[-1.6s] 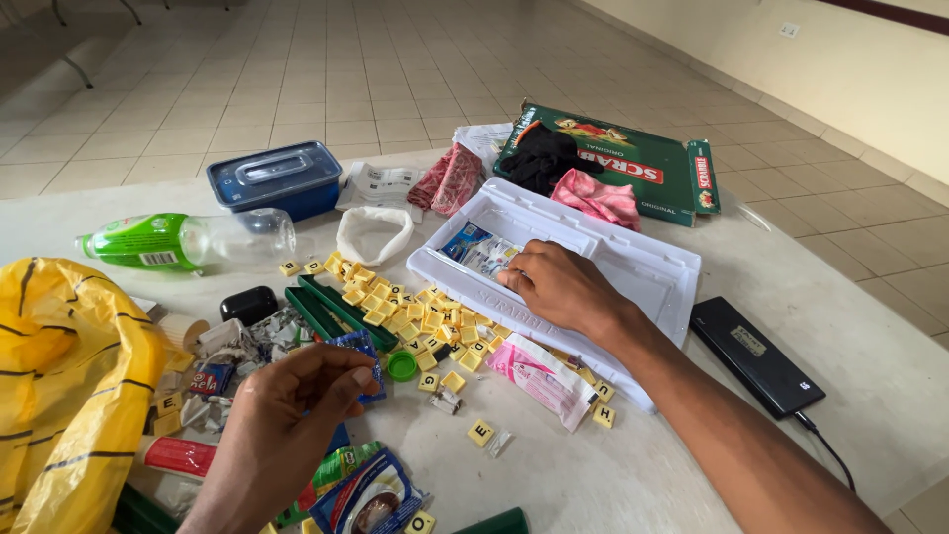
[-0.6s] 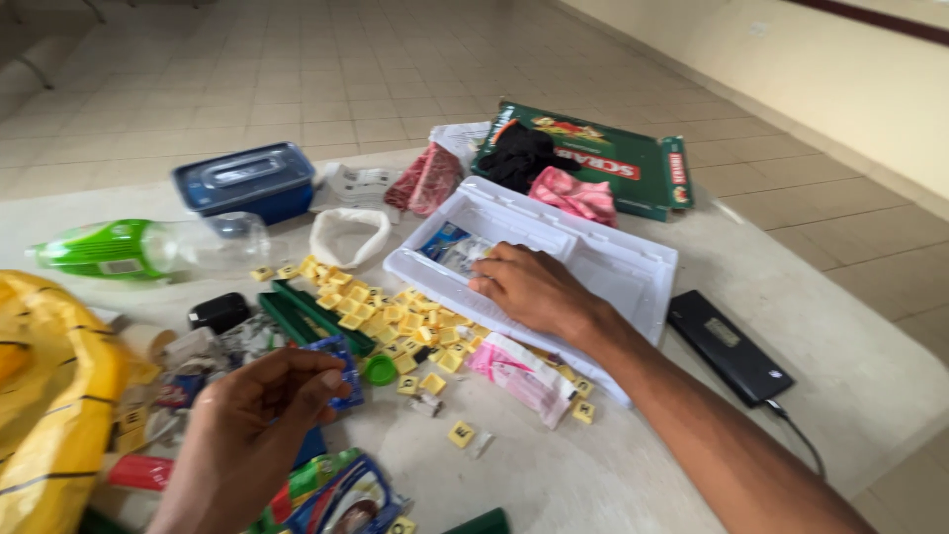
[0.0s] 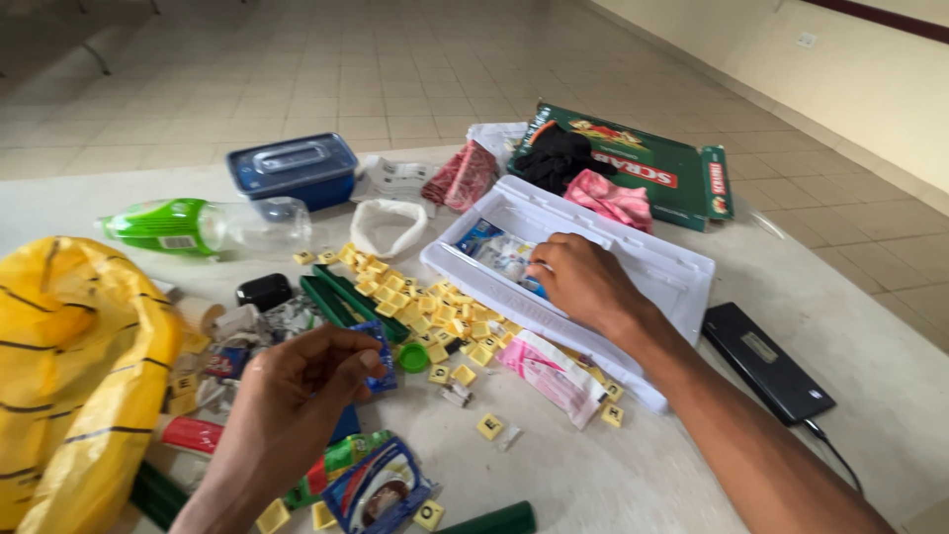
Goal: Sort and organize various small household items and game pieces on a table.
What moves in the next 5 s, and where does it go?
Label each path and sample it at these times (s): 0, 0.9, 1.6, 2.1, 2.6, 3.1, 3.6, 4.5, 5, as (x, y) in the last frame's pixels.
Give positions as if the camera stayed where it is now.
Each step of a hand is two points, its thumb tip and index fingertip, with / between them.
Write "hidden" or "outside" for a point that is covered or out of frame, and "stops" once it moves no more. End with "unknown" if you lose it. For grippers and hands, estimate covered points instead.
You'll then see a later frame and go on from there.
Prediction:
left hand: (366, 364)/(378, 356) (360, 356)/(370, 350) (359, 359)/(369, 352) (326, 349)/(337, 336) (319, 343)/(329, 335) (313, 334)/(324, 324) (313, 334)/(324, 325) (287, 315)/(311, 347) (258, 308)/(279, 315)
right hand: (529, 271)/(534, 265) (513, 275)/(527, 263) (512, 288)/(518, 275) (517, 293)/(520, 273) (516, 295)/(519, 277) (520, 292)/(521, 279) (519, 285)/(519, 275) (514, 277)/(517, 272) (512, 247)/(566, 270)

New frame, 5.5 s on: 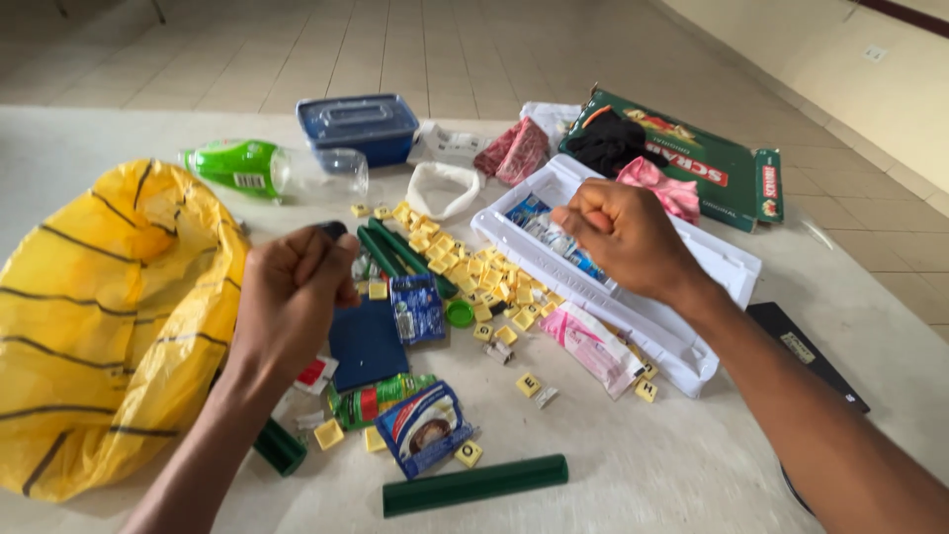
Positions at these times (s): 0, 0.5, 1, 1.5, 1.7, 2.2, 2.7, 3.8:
left hand: (352, 242)/(316, 285) (378, 260)/(379, 265) (433, 306)/(426, 255) (445, 302)/(457, 291) (435, 285)/(445, 289) (447, 287)/(454, 302) (475, 335)/(485, 325) (487, 352)/(480, 343)
right hand: (564, 215)/(587, 235) (509, 273)/(495, 269) (434, 303)/(443, 295) (443, 215)/(412, 293) (436, 218)/(403, 286) (448, 228)/(413, 305) (451, 238)/(414, 304) (484, 271)/(435, 308)

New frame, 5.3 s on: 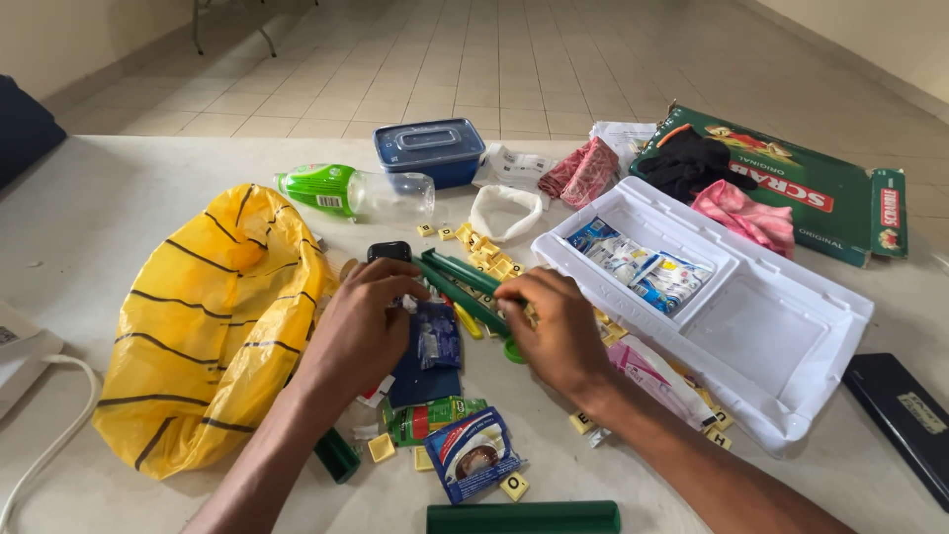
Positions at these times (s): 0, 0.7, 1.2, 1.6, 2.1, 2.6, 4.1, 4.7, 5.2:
green Scrabble tile rack: (466, 274) (452, 269) (478, 269) (479, 268) (484, 278) (478, 280) (487, 287) (490, 276) (486, 275)
left hand: (393, 310)/(423, 296) (406, 267)/(402, 261) (422, 270)/(428, 256) (413, 260)/(424, 286) (415, 268)/(424, 273) (409, 271)/(415, 283) (413, 264)/(415, 285) (415, 272)/(408, 258) (395, 267)/(399, 252)
right hand: (502, 311)/(499, 300) (505, 295)/(511, 264) (550, 272)/(548, 261) (550, 262)/(538, 271) (533, 279)/(528, 271) (530, 279)/(522, 271) (520, 300)/(516, 290) (543, 278)/(533, 289) (528, 294)/(526, 284)

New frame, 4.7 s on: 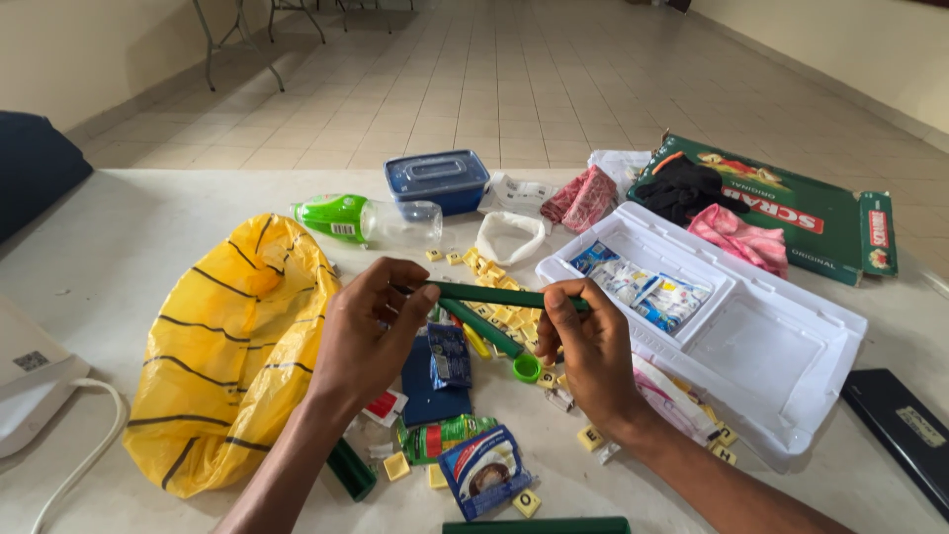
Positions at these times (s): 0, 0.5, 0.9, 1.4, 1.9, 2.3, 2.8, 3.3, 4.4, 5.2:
green Scrabble tile rack: (501, 297) (495, 299) (500, 299) (503, 302) (489, 306) (501, 289) (480, 294) (484, 277) (678, 227) (677, 230)
left hand: (431, 294)/(423, 281) (411, 289)/(415, 275) (419, 289)/(415, 282) (418, 290)/(414, 288) (413, 296)/(407, 286) (424, 303)/(427, 276) (408, 285)/(418, 260) (413, 288)/(405, 244) (462, 338)/(466, 321) (468, 317)/(474, 298)
right hand: (552, 299)/(542, 309) (537, 314)/(536, 304) (542, 307)/(539, 311) (533, 323)/(532, 313) (525, 328)/(529, 312) (534, 303)/(542, 274) (529, 317)/(535, 306) (518, 317)/(523, 288) (697, 251)/(708, 234) (606, 267)/(605, 233)

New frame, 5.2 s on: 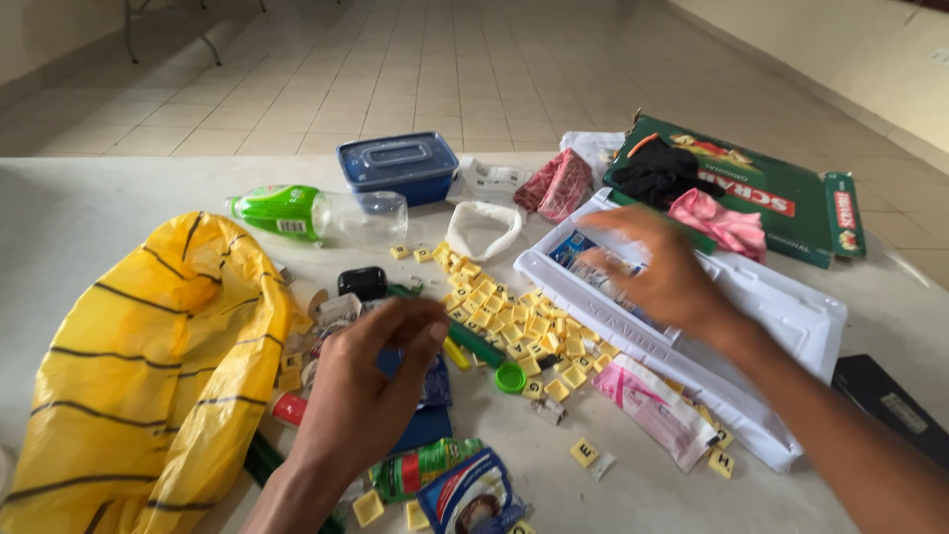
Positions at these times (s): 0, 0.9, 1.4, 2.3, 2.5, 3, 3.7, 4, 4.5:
green Scrabble tile rack: (463, 337) (463, 337) (463, 337) (468, 284) (461, 292) (465, 285) (416, 276) (418, 283) (358, 281)
black earbuds case: (362, 282) (362, 282) (362, 282) (362, 282) (348, 281) (385, 281) stops
left hand: (436, 331)/(443, 306) (480, 370)/(485, 374) (468, 365)/(475, 323) (369, 324)/(364, 293) (382, 324)/(364, 294) (388, 312)/(376, 269) (432, 324)/(423, 298) (422, 325)/(424, 293) (348, 316)/(340, 273)
right hand: (585, 262)/(582, 224) (473, 329)/(440, 374) (458, 329)/(438, 360) (486, 320)/(481, 297) (481, 325)/(479, 309) (483, 316)/(480, 293) (452, 344)/(445, 299) (443, 363)/(426, 309) (465, 332)/(452, 310)

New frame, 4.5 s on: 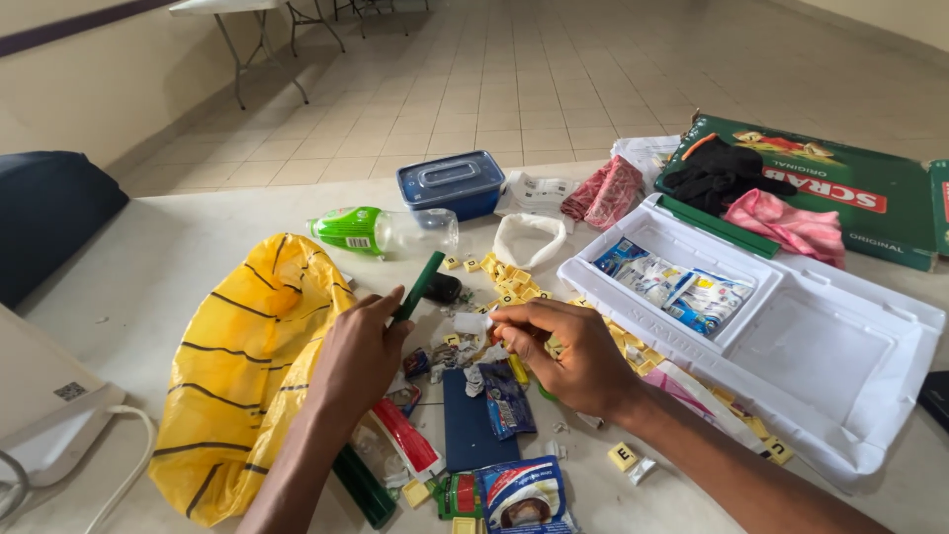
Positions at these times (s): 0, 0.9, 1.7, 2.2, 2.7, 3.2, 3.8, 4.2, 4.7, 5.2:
green Scrabble tile rack: (415, 292) (439, 315) (444, 322) (444, 325) (435, 326) (450, 324) (449, 335) (411, 314) (404, 321) (404, 321)
black earbuds case: (442, 288) (442, 288) (479, 346) (536, 322) (502, 383) (529, 374) (529, 373) (532, 367) (549, 343) (548, 338)
dark blue foil sachet: (506, 398) (506, 398) (506, 398) (506, 398) (466, 378) (477, 357) (480, 375) (492, 376) (534, 422) (534, 422)
left hand: (407, 323)/(401, 286) (419, 334)/(429, 313) (429, 339)/(439, 322) (424, 345)/(431, 326) (418, 346)/(427, 327) (425, 342)/(436, 326) (433, 339)/(441, 323) (392, 322)/(401, 308) (483, 381)/(433, 372) (537, 473)/(488, 326)
right hand: (508, 337)/(496, 317) (510, 336)/(501, 324) (494, 367)/(483, 323) (546, 293)/(516, 312) (487, 406)/(475, 401) (497, 386)/(523, 390) (495, 387)/(497, 359) (509, 385)/(495, 323) (519, 339)/(525, 332) (519, 340)/(526, 332)

